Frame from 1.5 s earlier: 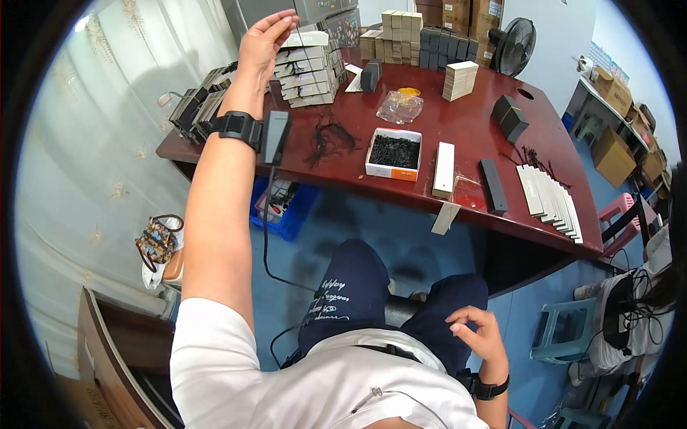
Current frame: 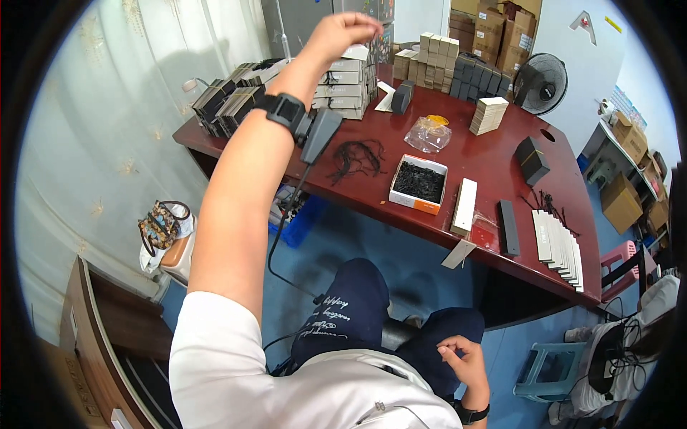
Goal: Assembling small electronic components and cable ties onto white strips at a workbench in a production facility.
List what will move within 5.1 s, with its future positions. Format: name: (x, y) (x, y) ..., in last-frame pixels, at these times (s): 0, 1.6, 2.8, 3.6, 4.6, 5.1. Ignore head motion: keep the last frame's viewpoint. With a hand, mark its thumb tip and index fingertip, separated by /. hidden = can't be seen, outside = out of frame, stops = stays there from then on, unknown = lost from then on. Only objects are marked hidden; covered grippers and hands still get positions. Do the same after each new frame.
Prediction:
thin black cord: (378, 43) hidden (440, 309) (437, 310) (452, 321) (441, 321)
left hand: (371, 24)/(379, 22) (403, 258)/(407, 257) (434, 309)/(438, 308) (431, 310)/(437, 311) (446, 321)/(450, 319) (387, 119)/(387, 107)
right hand: (440, 350)/(441, 348) (456, 335)/(450, 337) (448, 314)/(448, 312) (442, 312)/(445, 312) (448, 325)/(444, 315) (445, 323)/(441, 324)

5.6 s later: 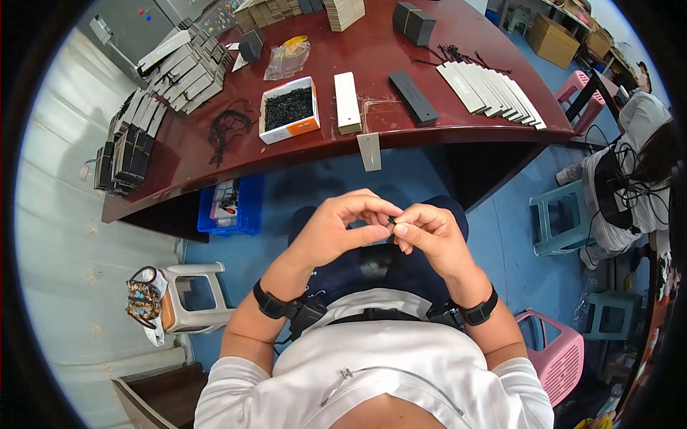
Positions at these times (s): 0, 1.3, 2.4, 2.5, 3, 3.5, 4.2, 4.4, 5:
thin black cord: (392, 222) (389, 255) (389, 260) (391, 262) (401, 247) (392, 217) (395, 210) (390, 220) (387, 222)
left hand: (385, 235)/(397, 214) (271, 116)/(271, 113) (300, 114)/(297, 111) (297, 108)/(295, 108) (286, 103)/(283, 99) (386, 223)/(379, 219) (379, 218)/(376, 218) stops
right hand: (399, 226)/(394, 230) (397, 253)/(396, 253) (397, 259)/(396, 260) (399, 260)/(398, 261) (408, 241)/(407, 243) (398, 216)/(395, 214) (399, 214)/(398, 216) (396, 217)/(396, 220) (395, 219)/(395, 224)

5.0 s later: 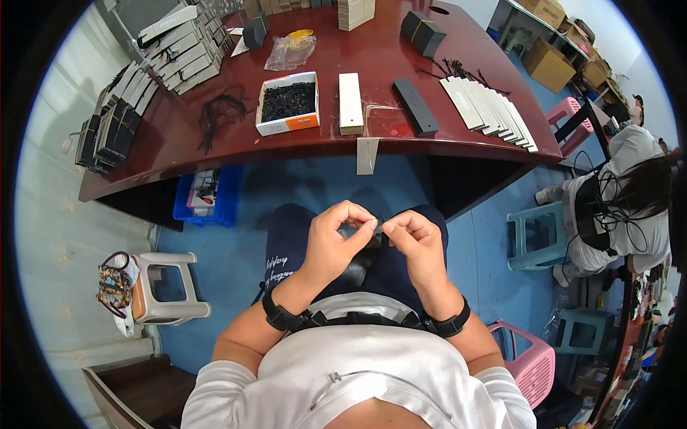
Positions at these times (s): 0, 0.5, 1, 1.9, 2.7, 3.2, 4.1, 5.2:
thin black cord: (379, 227) (379, 227) (379, 226) (378, 233) (369, 238) (376, 242) (371, 234) (353, 227)
left hand: (372, 224)/(369, 223) (373, 227)/(370, 225) (373, 232)/(370, 230) (369, 234)/(376, 228) (363, 229)/(370, 232) (368, 243)/(372, 235) (370, 239)/(370, 235) (362, 238)/(353, 237)
right hand: (387, 225)/(386, 230) (385, 226)/(384, 231) (385, 229)/(385, 231) (379, 239)/(374, 237) (371, 245)/(368, 243) (385, 236)/(389, 232) (382, 246)/(383, 239) (371, 240)/(369, 240)

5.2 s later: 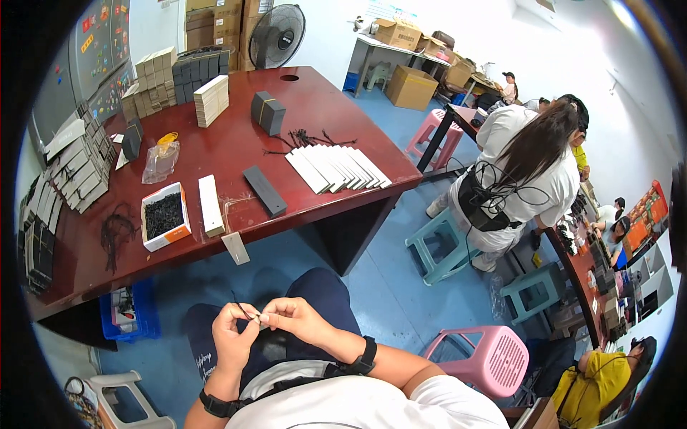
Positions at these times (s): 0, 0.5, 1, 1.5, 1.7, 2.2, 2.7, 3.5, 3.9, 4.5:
white paper tag: (235, 249) (235, 249) (235, 249) (235, 249) (235, 249) (235, 249) (252, 253) (269, 305) (260, 286) hidden
black paper tag: hidden hidden hidden hidden hidden hidden hidden (260, 304) (251, 280) hidden
thin black cord: (246, 312) (262, 312) (263, 308) (251, 315) (251, 317) (258, 284) (256, 284) (257, 294) (240, 266) (268, 314)
left hand: (257, 319)/(248, 320) (259, 315)/(249, 315) (238, 304)/(251, 307) (238, 307)/(248, 312) (223, 301)/(228, 307) (234, 259)/(239, 261) (238, 255)/(233, 253) (240, 261)/(248, 274) (219, 250)/(232, 247) (271, 316)/(279, 311)
right hand: (264, 318)/(264, 319) (273, 313)/(273, 313) (284, 309)/(286, 310) (280, 338)/(281, 336) (281, 334)/(283, 331) (275, 305)/(278, 306) (287, 320)/(287, 319) (288, 321)/(287, 320) (272, 296)/(273, 296) (285, 313)/(279, 298)

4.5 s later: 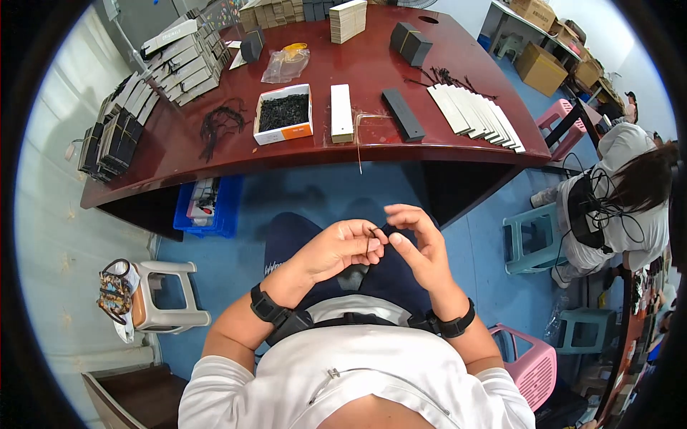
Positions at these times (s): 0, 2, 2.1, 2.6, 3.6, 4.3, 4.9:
white paper tag: (341, 109) (341, 109) (341, 109) (341, 104) (286, 157) (367, 176) (360, 169)
black paper tag: (404, 113) (404, 113) (404, 113) (402, 106) (358, 189) (363, 155) hidden
left hand: (374, 241)/(384, 238) (321, 198)/(327, 189) (322, 189)/(326, 178) (349, 142)/(352, 123) (252, 140)/(254, 136) (366, 179)/(367, 172) (359, 163)/(371, 146)
right hand: (391, 242)/(390, 225) (418, 113)/(434, 109) (411, 117)/(430, 116) (410, 120)/(432, 123) (368, 183)/(371, 179) (373, 160)/(376, 156) (376, 233)/(376, 232)

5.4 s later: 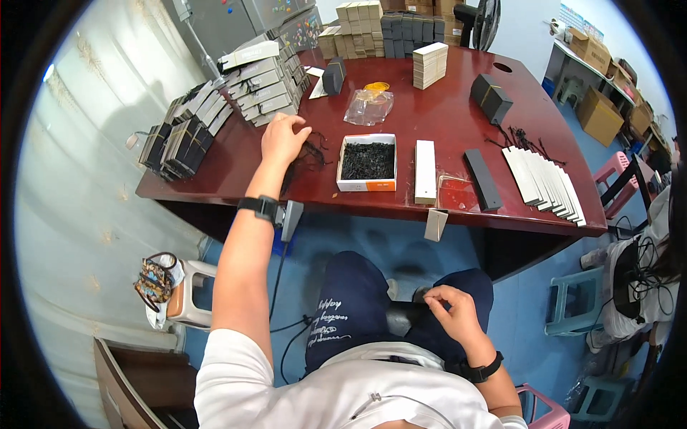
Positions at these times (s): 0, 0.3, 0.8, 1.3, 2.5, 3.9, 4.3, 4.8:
thin black cord: hidden (309, 126) (279, 85) (279, 82) (406, 280) (426, 289) stops
left hand: (309, 127)/(302, 123) (301, 121)/(300, 122) (246, 48)/(253, 47) (253, 49)/(260, 49) (346, 241)/(353, 239) (420, 291)/(428, 295) stops
right hand: (431, 300)/(431, 298) (433, 304)/(432, 301) (436, 307)/(435, 303) (437, 309)/(436, 305) (461, 306)/(457, 309) (432, 292)/(435, 288) (433, 291)/(436, 288) (430, 291)/(424, 285)

